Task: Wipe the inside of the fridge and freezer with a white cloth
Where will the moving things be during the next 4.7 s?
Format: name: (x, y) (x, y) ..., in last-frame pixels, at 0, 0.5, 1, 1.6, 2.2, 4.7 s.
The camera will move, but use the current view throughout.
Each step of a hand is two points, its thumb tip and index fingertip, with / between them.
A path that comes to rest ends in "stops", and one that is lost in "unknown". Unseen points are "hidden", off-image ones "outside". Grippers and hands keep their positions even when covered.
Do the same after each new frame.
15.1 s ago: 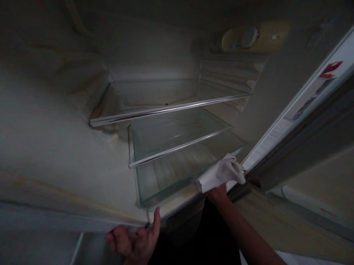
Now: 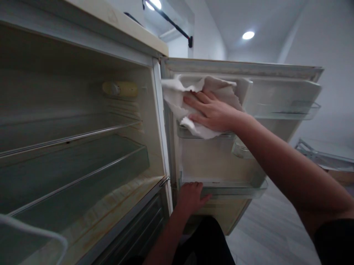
white cloth: (200, 105) (204, 103) (202, 103) (213, 105) (207, 106) (200, 117)
left hand: (211, 194)/(201, 188) (208, 191)/(197, 192) (208, 191)/(197, 194) (208, 191)/(197, 193) (211, 190)/(201, 189) (212, 189)/(201, 189)
right hand: (195, 114)/(187, 95) (201, 117)/(195, 103) (195, 107)/(191, 105) (212, 102)/(211, 90) (208, 109)/(195, 101) (199, 126)/(191, 123)

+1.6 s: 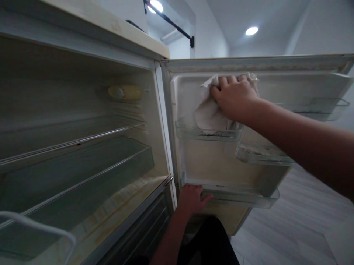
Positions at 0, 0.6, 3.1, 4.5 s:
white cloth: (217, 105) (210, 107) (203, 119) (195, 129)
right hand: (216, 103)/(215, 90) (212, 110)/(198, 102) (202, 128)/(194, 125) (187, 138)/(191, 128)

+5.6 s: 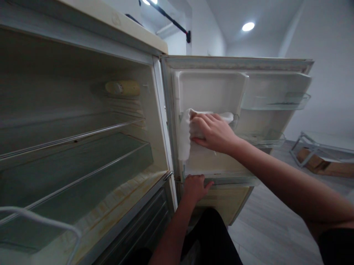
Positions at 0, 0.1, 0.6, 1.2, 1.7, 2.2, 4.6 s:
white cloth: (193, 127) (195, 125) (189, 124) (219, 125) (190, 124) (205, 125) (276, 90)
left hand: (213, 183)/(203, 183) (213, 182)/(203, 183) (212, 183)/(202, 183) (213, 183)/(203, 183) (213, 182)/(203, 182) (212, 184)/(202, 185) (207, 189)/(197, 189)
right hand: (193, 135)/(193, 126) (194, 127)/(192, 122) (188, 124)/(186, 124) (221, 123)/(217, 122) (189, 123)/(186, 125) (207, 125)/(205, 125) (273, 96)/(274, 92)

